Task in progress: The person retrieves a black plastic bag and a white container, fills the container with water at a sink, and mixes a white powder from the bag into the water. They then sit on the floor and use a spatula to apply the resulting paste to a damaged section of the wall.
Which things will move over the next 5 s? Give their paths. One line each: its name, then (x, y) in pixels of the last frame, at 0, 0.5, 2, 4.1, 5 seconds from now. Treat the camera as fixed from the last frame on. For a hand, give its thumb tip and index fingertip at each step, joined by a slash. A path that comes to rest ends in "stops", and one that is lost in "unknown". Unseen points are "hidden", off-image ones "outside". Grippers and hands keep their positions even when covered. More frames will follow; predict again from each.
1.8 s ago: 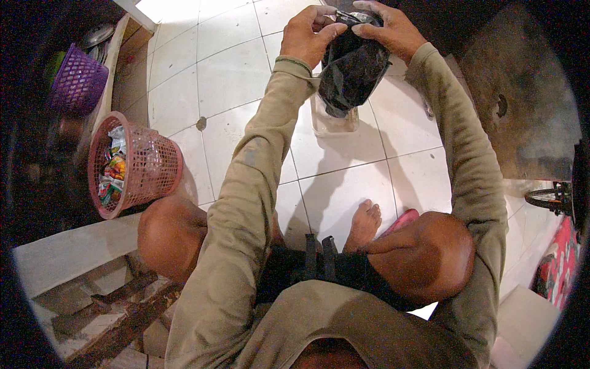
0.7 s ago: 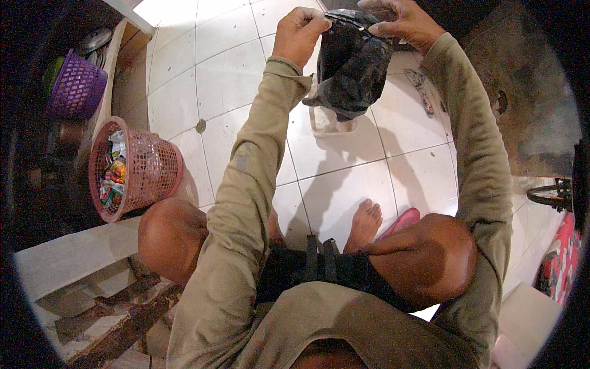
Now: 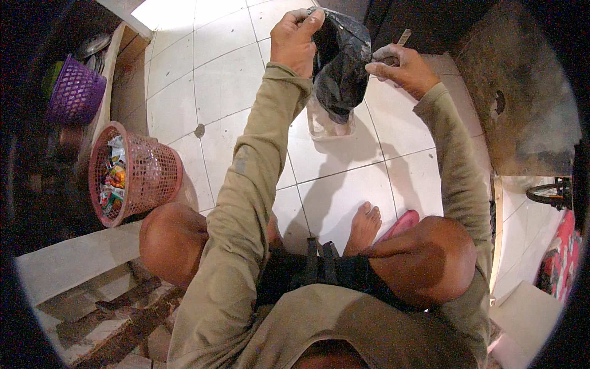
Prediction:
black plastic bag: (341, 66) (338, 66) (339, 65) (353, 60) (262, 148)
left hand: (322, 16)/(319, 17) (313, 15)/(313, 16) (293, 14)/(297, 16) outside (252, 128)/(230, 112)
right hand: (369, 62)/(374, 61) (364, 64)/(369, 63) (376, 46)/(377, 46) (388, 56)/(387, 55) (328, 170)/(319, 158)

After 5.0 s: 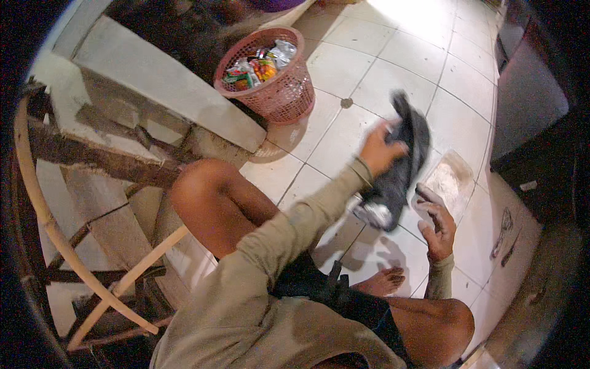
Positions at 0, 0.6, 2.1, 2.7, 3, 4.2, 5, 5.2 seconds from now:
black plastic bag: (398, 166) (230, 46) (251, 64) stops
white plastic container: (446, 184) (446, 184) (445, 179) (407, 159) stops
pink-bladed putty knife: (510, 251) (510, 251) (517, 252) (455, 248) (451, 247) (464, 219) (429, 184) (438, 195)
left hand: (405, 147)/(399, 120) (257, 61)/(262, 57) (422, 177)/(418, 173) (380, 163)/(376, 160) (382, 161)/(381, 150) (469, 195)/(471, 188) (377, 142)/(379, 129) (386, 151)/(390, 141)
right hand: (422, 224)/(423, 211) (426, 233)/(422, 230) (513, 273)/(519, 267) (444, 268)/(445, 263) (438, 268)/(439, 262) (442, 235)/(450, 228) (412, 223)/(420, 199) (420, 227)/(432, 210)

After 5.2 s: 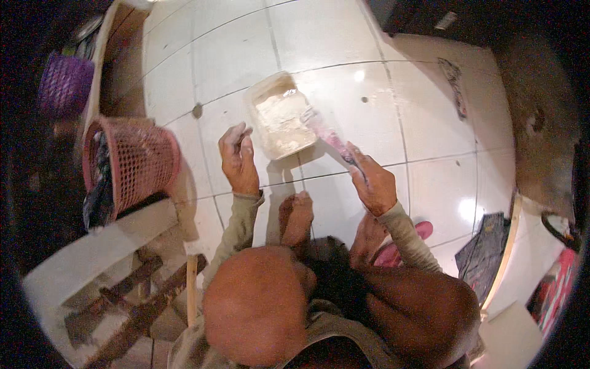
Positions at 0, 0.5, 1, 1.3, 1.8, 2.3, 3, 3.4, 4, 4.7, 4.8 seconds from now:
pink-bladed putty knife: (336, 144) (401, 145) (382, 109) (326, 140) (353, 110) (340, 85) (331, 110) (363, 69) (323, 70) (342, 100) (327, 100)
left hand: (251, 140)/(247, 125) (381, 102)/(373, 83) (381, 139)/(389, 117) (256, 138)/(250, 124) (247, 72)/(273, 75) (255, 72)/(283, 72) (219, 73)/(237, 63) (282, 92)/(275, 70) (292, 62)/(291, 40) (276, 98)/(274, 84) (281, 102)/(279, 84)
right hand: (357, 169)/(355, 143) (403, 162)/(405, 151) (396, 137)/(393, 120) (357, 161)/(348, 138) (367, 124)/(366, 111) (360, 88)/(354, 80) (367, 113)/(354, 98) (381, 77)/(375, 67) (344, 75)/(339, 69) (362, 109)/(356, 95) (347, 107)/(343, 96)

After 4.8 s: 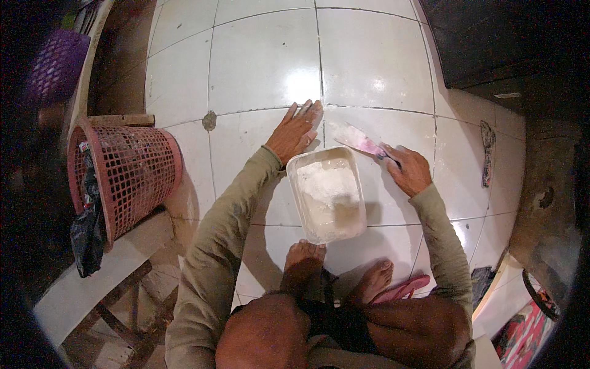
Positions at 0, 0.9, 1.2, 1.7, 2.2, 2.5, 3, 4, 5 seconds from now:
white plastic container: (326, 195) (326, 195) (324, 214) (318, 211) (318, 213) (318, 209) (320, 208) (328, 210) (368, 219)
pink-bladed putty knife: (369, 148) (373, 201) (351, 194) (347, 201) (343, 184) (328, 203) (336, 195) (354, 199) (360, 219)
left hand: (315, 134)/(316, 110) (276, 179)/(274, 163) (303, 212)/(295, 188) (305, 210)/(298, 191) (307, 210)/(298, 190) (306, 209)/(298, 189) (309, 208)/(302, 194) (327, 217)/(325, 209) (347, 233)/(341, 219)
right hand: (389, 163)/(386, 147) (405, 220)/(394, 201) (374, 214)/(373, 203) (360, 225)/(363, 216) (351, 204)/(355, 197) (340, 224)/(343, 215) (350, 216)/(353, 208) (379, 220)/(379, 211) (370, 238)/(375, 233)

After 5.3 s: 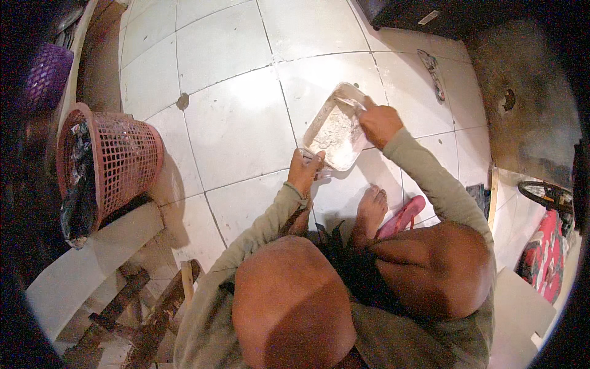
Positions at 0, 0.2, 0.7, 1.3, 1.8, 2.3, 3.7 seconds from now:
white plastic container: (339, 127) (342, 125) (342, 123) (334, 67) hidden hidden hidden
pink-bladed putty knife: (354, 104) (344, 129) (351, 131) (381, 26) hidden hidden hidden
left hand: (323, 152)/(316, 152) (327, 155)/(327, 156) (334, 155)/(335, 151) (306, 106)/(301, 103) unknown
right hand: (364, 127)/(364, 120) (355, 143)/(358, 138) (366, 152)/(368, 145) (407, 83)/(389, 61) unknown

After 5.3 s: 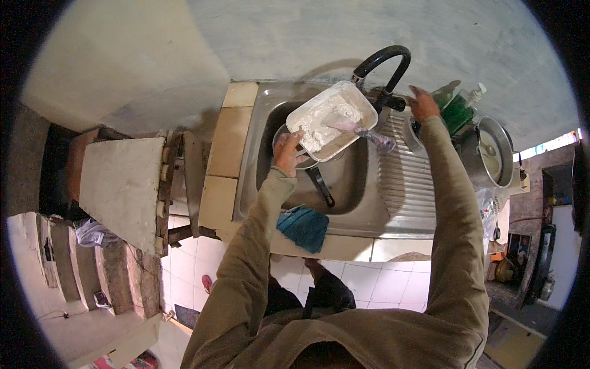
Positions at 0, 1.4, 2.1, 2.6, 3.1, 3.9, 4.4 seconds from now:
white plastic container: (332, 121) (301, 164) (287, 184) (281, 200) (289, 197) (346, 132) (364, 119)
pink-bladed putty knife: (361, 132) (299, 202) (264, 234) (237, 251) (260, 243) (386, 148) (386, 148)
black faucet handle: (396, 102) (368, 124) (368, 124) (368, 124) (368, 124) (397, 104) (395, 95)
left hand: (297, 133)/(298, 133) (283, 192)/(276, 192) (255, 206)/(256, 205) (244, 205)/(247, 207) (252, 199)/(256, 200) (307, 117)/(314, 119) (325, 100)/(332, 106)
right hand: (407, 98)/(410, 89) (340, 187)/(350, 190) (312, 219)/(313, 209) (301, 232)/(281, 219) (317, 233)/(300, 220) (404, 111)/(407, 98) (394, 108)/(396, 96)

